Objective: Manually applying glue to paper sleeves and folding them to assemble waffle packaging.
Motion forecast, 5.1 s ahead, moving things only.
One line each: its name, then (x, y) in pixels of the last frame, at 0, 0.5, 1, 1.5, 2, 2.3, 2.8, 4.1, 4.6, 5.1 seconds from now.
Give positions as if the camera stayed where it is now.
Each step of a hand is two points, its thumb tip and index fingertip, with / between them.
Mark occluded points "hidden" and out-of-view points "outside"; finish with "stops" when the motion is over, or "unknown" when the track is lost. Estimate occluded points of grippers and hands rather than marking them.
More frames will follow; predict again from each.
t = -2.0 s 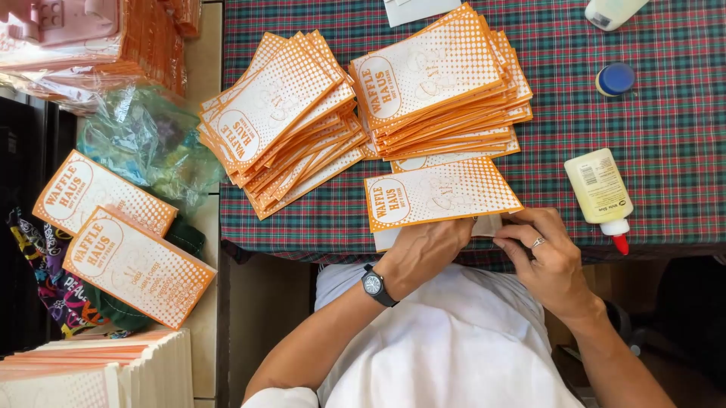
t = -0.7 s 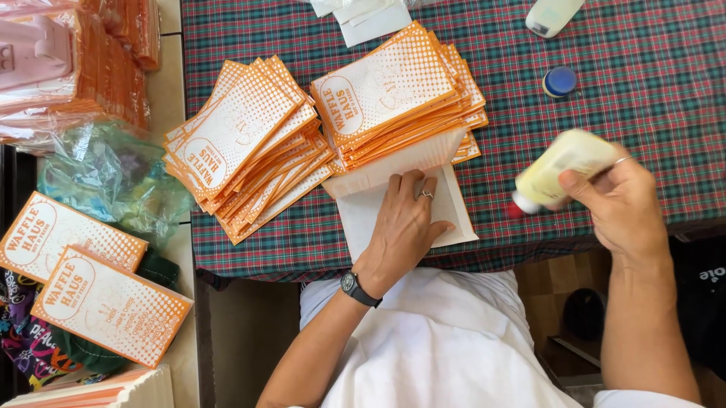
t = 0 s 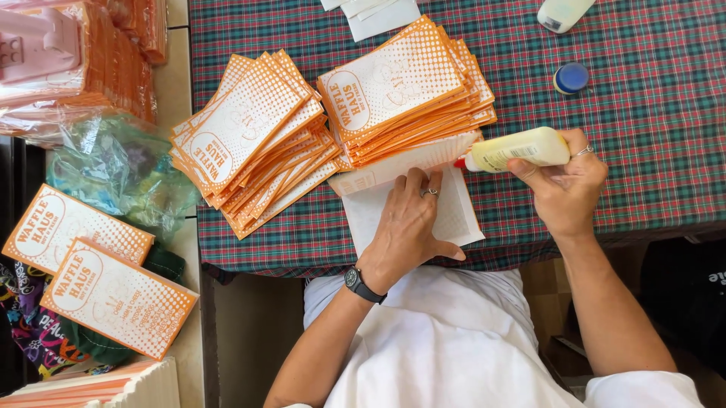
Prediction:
glue bottle with red nozzle: (516, 151) (550, 205) (531, 214) (433, 240) (546, 161) (557, 170) stops
orange and white paper waffle sleeve: (408, 184) (405, 184) (404, 182) (399, 175) (397, 176) (404, 176) (413, 179) (414, 207) stops
left hand: (463, 262)/(438, 171) (460, 247)/(439, 170) (445, 237)/(438, 177) (411, 207)/(434, 179) (422, 208)/(433, 202) (432, 208)/(438, 197) (442, 219)/(441, 210) (382, 246)/(391, 239) (373, 239)/(381, 229) (372, 233)/(378, 220)
right hand: (511, 160)/(535, 148) (549, 219)/(567, 194) (526, 228)/(547, 207) (424, 253)/(437, 229) (553, 162)/(559, 136) (566, 147)/(566, 131) (494, 169)/(484, 117) (467, 237)/(460, 243) (464, 240)/(460, 244) (461, 238)/(458, 244)

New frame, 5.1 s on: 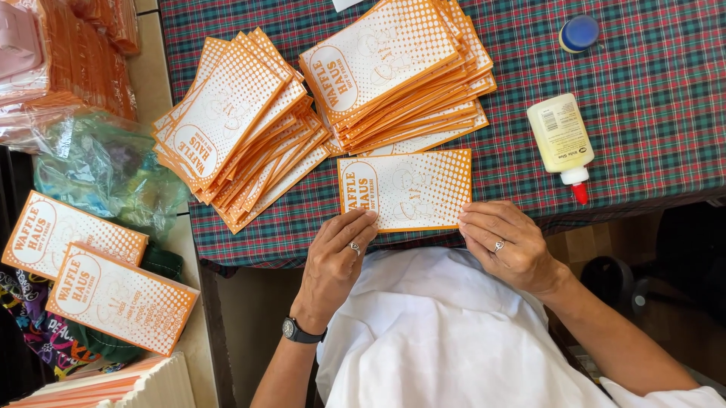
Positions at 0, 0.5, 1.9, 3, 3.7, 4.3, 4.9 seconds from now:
orange and white paper waffle sleeve: (406, 192) (404, 194) (402, 193) (400, 189) (404, 189) (434, 221) (436, 257)
left hand: (365, 221)/(370, 207) (361, 245)/(368, 232) (410, 219)/(327, 159) (456, 252)/(436, 168) (449, 244)/(441, 170) (374, 241)/(370, 232) (363, 269)/(361, 253)
right hand: (459, 221)/(456, 228) (454, 225)/(450, 176) (475, 221)/(461, 150) (466, 213)/(448, 163) (468, 227)/(455, 217) (507, 228)/(510, 216) (502, 244)/(509, 231)

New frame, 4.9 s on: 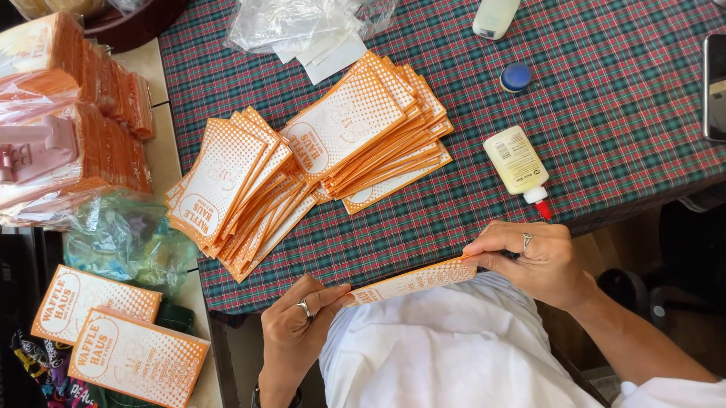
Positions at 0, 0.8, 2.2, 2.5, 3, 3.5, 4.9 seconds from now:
orange and white paper waffle sleeve: (411, 281) (367, 219) (372, 223) (374, 221) (375, 222) (366, 227) (226, 182)
orange and white paper waffle sleeve: (340, 121) (340, 121) (340, 121) (340, 121) (340, 121) (340, 121) (401, 213)
left hand: (350, 300)/(345, 285) (332, 262)/(333, 248) (400, 223)/(400, 201) (388, 216)/(366, 214) (384, 255)/(315, 202) (424, 286)/(385, 214) (385, 242)/(379, 223)
right hand: (467, 263)/(469, 251) (430, 235)/(426, 238) (408, 244)/(399, 187) (410, 243)/(400, 185) (416, 245)/(403, 183) (397, 151)/(359, 130) (491, 228)/(460, 200)

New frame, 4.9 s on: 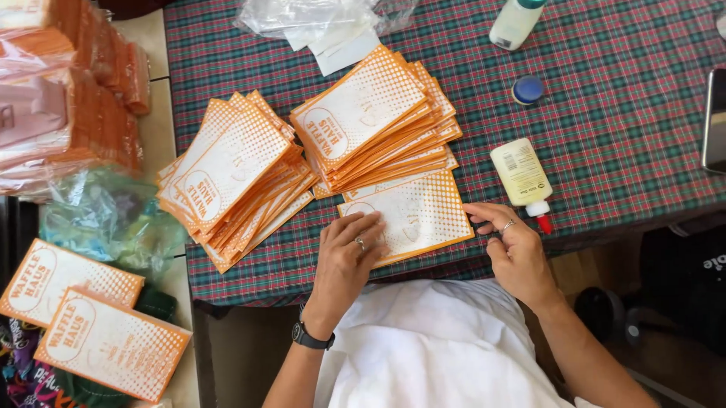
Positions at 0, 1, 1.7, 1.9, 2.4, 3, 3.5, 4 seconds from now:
orange and white paper waffle sleeve: (406, 218) (403, 204) (399, 199) (400, 202) (400, 202) (400, 212) (402, 218) (404, 223)
left hand: (389, 245)/(384, 225) (431, 232)/(434, 208) (452, 236)/(447, 203) (453, 249)/(448, 201) (453, 256)/(447, 202) (439, 265)/(429, 217) (384, 266)/(380, 269) (370, 275)/(367, 276)
right hand: (495, 240)/(468, 209) (493, 216)/(463, 190) (464, 246)/(462, 248) (469, 233)/(461, 230) (465, 246)/(470, 217) (444, 269)/(443, 246) (428, 260)/(427, 253) (417, 262)/(415, 264)

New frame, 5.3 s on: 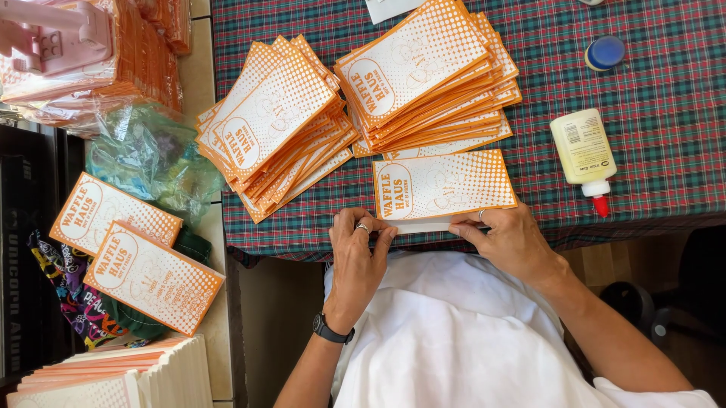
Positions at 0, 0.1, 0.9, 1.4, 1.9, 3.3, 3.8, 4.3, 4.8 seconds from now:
left hand: (392, 229)/(386, 236) (392, 229)/(386, 236) (392, 228)/(380, 229) (391, 230)/(379, 225) (391, 230)/(386, 215) (394, 227)/(388, 221) (407, 228)/(392, 213) (387, 227)/(386, 206) (382, 228)/(393, 226)
right hand: (454, 226)/(452, 220) (455, 226)/(453, 220) (478, 234)/(443, 230) (542, 229)/(518, 227) (516, 236)/(488, 230) (485, 244)/(458, 228) (473, 243)/(426, 230) (478, 243)/(435, 228) (479, 254)/(439, 239)

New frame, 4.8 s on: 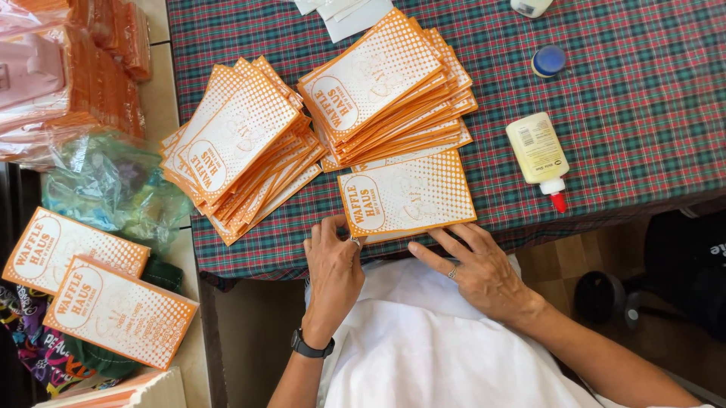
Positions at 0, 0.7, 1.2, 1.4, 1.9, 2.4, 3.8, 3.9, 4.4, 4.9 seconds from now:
left hand: (353, 240)/(364, 237) (354, 243)/(359, 242) (337, 247)/(327, 223) (346, 247)/(349, 231) (373, 247)/(379, 241) (373, 249)/(378, 243) (392, 248)/(376, 254) (404, 220)/(395, 224) (409, 190)/(412, 163) (395, 237)/(338, 185)
right hand: (446, 257)/(408, 246) (489, 248)/(460, 227) (498, 245)/(466, 241) (496, 229)/(487, 228) (467, 225)/(462, 224) (465, 225)/(460, 226) (470, 229)/(448, 169) (468, 229)/(447, 169) (474, 224)/(445, 164) (472, 226)/(447, 162)

